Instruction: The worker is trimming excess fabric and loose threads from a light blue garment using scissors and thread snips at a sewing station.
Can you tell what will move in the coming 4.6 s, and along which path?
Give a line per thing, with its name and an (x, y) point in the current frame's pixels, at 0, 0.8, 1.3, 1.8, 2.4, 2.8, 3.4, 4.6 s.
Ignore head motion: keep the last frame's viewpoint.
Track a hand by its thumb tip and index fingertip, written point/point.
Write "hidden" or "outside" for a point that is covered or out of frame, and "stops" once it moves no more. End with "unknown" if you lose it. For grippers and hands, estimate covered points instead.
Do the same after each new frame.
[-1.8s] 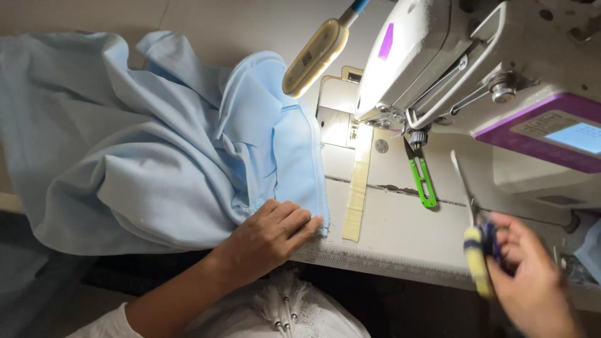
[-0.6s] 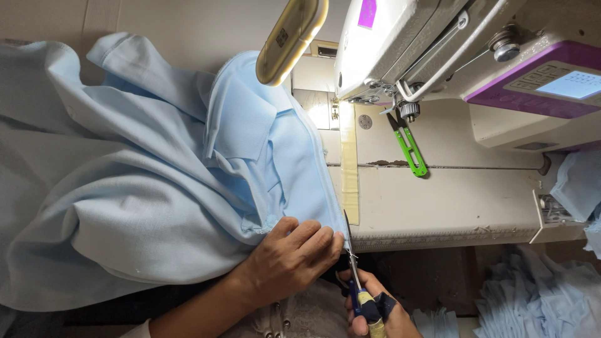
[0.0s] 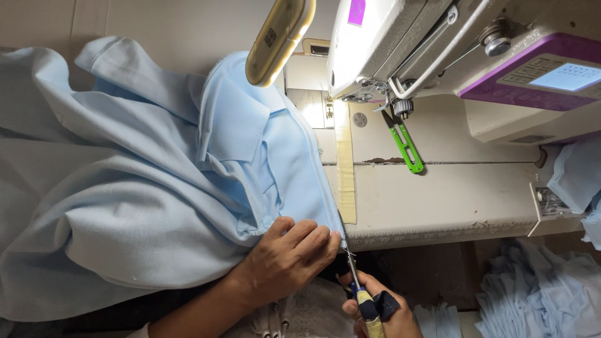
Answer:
light blue shirt: (167, 178) (174, 181) (173, 181) (178, 181) (183, 183) (184, 182) (183, 183) (187, 187)
large scissors with cloth-wrapped blue handles: (358, 286) (355, 279) (365, 292) (365, 290) (364, 286) (363, 287) (371, 288) (362, 286)
left hand: (327, 243)/(335, 236) (333, 253)/(338, 244) (334, 243)/(343, 237) (336, 246)/(345, 240) (337, 258)/(348, 251) (340, 258)/(349, 251) (337, 247)/(350, 231) (338, 256)/(350, 242)
right hand: (344, 303)/(342, 279) (352, 291)/(333, 277) (369, 319)/(345, 287) (354, 308)/(344, 285) (360, 307)/(342, 269) (364, 311)/(346, 279) (359, 315)/(354, 283) (346, 296)/(336, 278)

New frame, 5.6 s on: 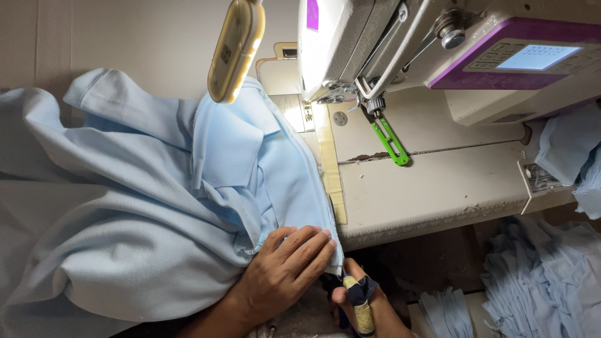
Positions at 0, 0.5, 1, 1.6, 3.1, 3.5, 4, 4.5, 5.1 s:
light blue shirt: (164, 207) (167, 208) (171, 206) (171, 207) (179, 208) (156, 218) (164, 219) (167, 227) (129, 223)
large scissors with cloth-wrapped blue handles: (347, 278) (353, 280) (344, 273) (343, 269) (355, 266) (397, 255) (352, 277) (347, 279) (327, 231)
left hand: (318, 262)/(333, 245) (316, 266)/(332, 250) (320, 272)/(334, 255) (311, 282)/(331, 261) (344, 317)/(342, 258) (313, 259)/(309, 202) (314, 250)/(309, 204) (305, 247)/(306, 201) (241, 213)/(256, 220)
right hand: (326, 278)/(324, 272) (348, 294)/(318, 266) (334, 270)/(322, 272) (334, 271)/(324, 279) (347, 273)/(341, 268) (395, 273)/(377, 251) (367, 296)/(331, 286) (368, 315)/(324, 282) (306, 261)/(333, 208)

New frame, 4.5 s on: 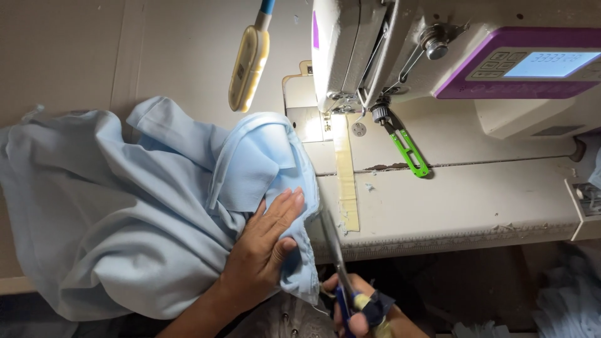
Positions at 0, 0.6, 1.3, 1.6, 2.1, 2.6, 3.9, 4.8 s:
light blue shirt: (169, 211) (146, 209) (137, 213) (149, 214) (160, 211) (163, 221) (166, 228) (155, 224)
large scissors with cloth-wrapped blue handles: (346, 284) (321, 231) (349, 227) (372, 254) (363, 280) (348, 281) (348, 282) (365, 276)
left hand: (293, 242)/(302, 200) (241, 208)/(258, 217) (242, 230)/(269, 207) (312, 287)/(323, 245) (306, 247)/(319, 220) (304, 267)/(324, 241) (302, 283)/(325, 256) (267, 212)/(244, 181)
right hand: (358, 322)/(326, 288) (299, 259)/(328, 209) (325, 262)/(349, 212) (367, 289)/(355, 253) (365, 310)/(346, 284) (339, 264)/(326, 276) (341, 273)/(328, 281) (363, 296)/(352, 276)

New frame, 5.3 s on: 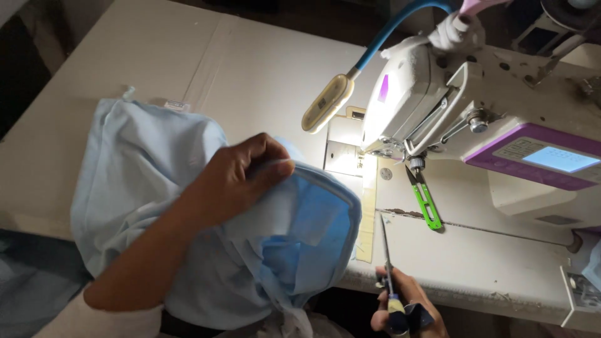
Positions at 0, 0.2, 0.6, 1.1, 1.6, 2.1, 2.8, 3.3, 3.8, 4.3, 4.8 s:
light blue shirt: (207, 216) (196, 215) (191, 217) (195, 210) (199, 194) (198, 191) (198, 192) (196, 190) (216, 177) (260, 193) (243, 195)
large scissors with cloth-wrapped blue handles: (392, 286) (377, 256) (341, 225) (366, 253) (378, 263) (376, 263) (370, 254) (372, 252) (357, 246) (356, 240) (346, 221)
left hand: (291, 167)/(286, 169) (275, 167)/(274, 167) (257, 165)/(262, 158) (322, 213)/(309, 199) (316, 205)/(327, 196) (316, 205)/(325, 199) (317, 205)/(323, 200) (316, 206)/(322, 200) (310, 209)/(303, 207) (302, 207)/(305, 211) (304, 202)/(298, 194)
right hand: (389, 294)/(379, 270) (352, 275)/(374, 234) (328, 239)/(337, 206) (346, 263)/(355, 232) (372, 297)/(371, 252) (372, 289)/(365, 266) (349, 288)/(365, 246) (351, 285)/(369, 246) (344, 270)/(354, 243) (343, 273)/(363, 238) (338, 232)/(342, 211)

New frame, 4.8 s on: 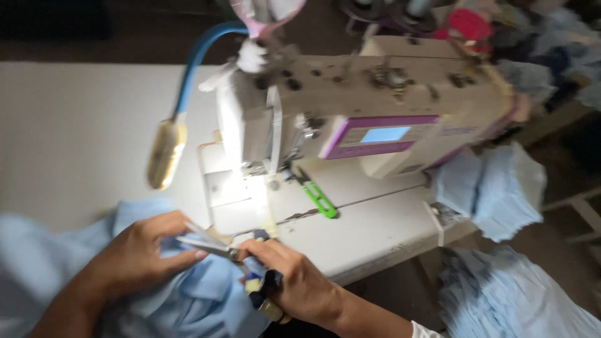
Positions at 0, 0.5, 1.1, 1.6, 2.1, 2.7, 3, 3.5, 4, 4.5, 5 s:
light blue shirt: (122, 286) (48, 316) (51, 309) (55, 309) (57, 310) (59, 310) (57, 312) (59, 311) (45, 322) (50, 318) (55, 315)
large scissors with cloth-wrapped blue handles: (245, 264) (289, 263) (291, 270) (288, 272) (278, 270) (273, 266) (273, 266) (268, 262) (281, 257) (285, 262) (274, 265)
left hand: (203, 255)/(194, 250) (204, 259)/(212, 242) (203, 257)/(209, 244) (206, 258)/(209, 245) (209, 256)/(200, 241) (211, 260)/(199, 228) (212, 262)/(199, 229) (212, 262)/(197, 228) (181, 248)/(185, 234) (192, 253)/(196, 239) (197, 252)/(198, 239)
right hand: (241, 279)/(237, 255) (286, 298)/(278, 248) (295, 296)/(284, 270) (293, 292)/(284, 262) (271, 301)/(276, 276) (272, 297)/(269, 272) (272, 294)/(272, 274) (256, 297)/(265, 260) (282, 271)/(275, 242) (289, 298)/(269, 250) (282, 283)/(267, 272)

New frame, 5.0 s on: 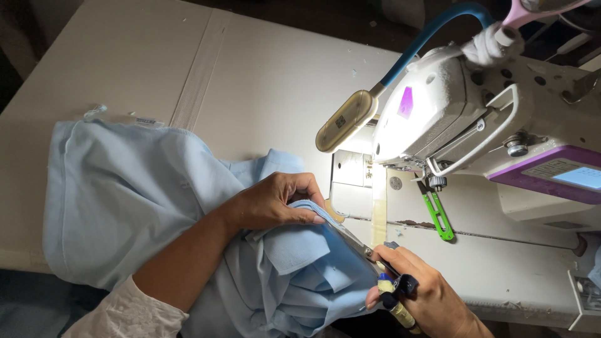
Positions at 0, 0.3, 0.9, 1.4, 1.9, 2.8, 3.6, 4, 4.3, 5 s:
light blue shirt: (207, 227) (207, 228) (205, 231) (203, 234) (205, 244) (227, 250) (221, 247) stops
large scissors with cloth-wrapped blue handles: (378, 265) (377, 267) (367, 259) (360, 255) (361, 243) (411, 272) (400, 269) (399, 271) (400, 271) (390, 267)
left hand: (320, 222)/(323, 211) (320, 224)/(320, 211) (321, 226)/(319, 203) (319, 230)/(317, 202) (302, 240)/(285, 196) (332, 232)/(335, 220) (328, 229)/(333, 222) (330, 229)/(332, 221) (329, 228)/(331, 222) (329, 232)/(329, 224)
right hand: (380, 285)/(370, 268) (376, 283)/(367, 271) (362, 284)/(361, 261) (346, 284)/(355, 258) (353, 254)/(355, 234) (397, 296)/(404, 250) (396, 299)/(389, 266) (400, 286)/(391, 288) (385, 294)/(399, 276) (377, 293)/(384, 262)

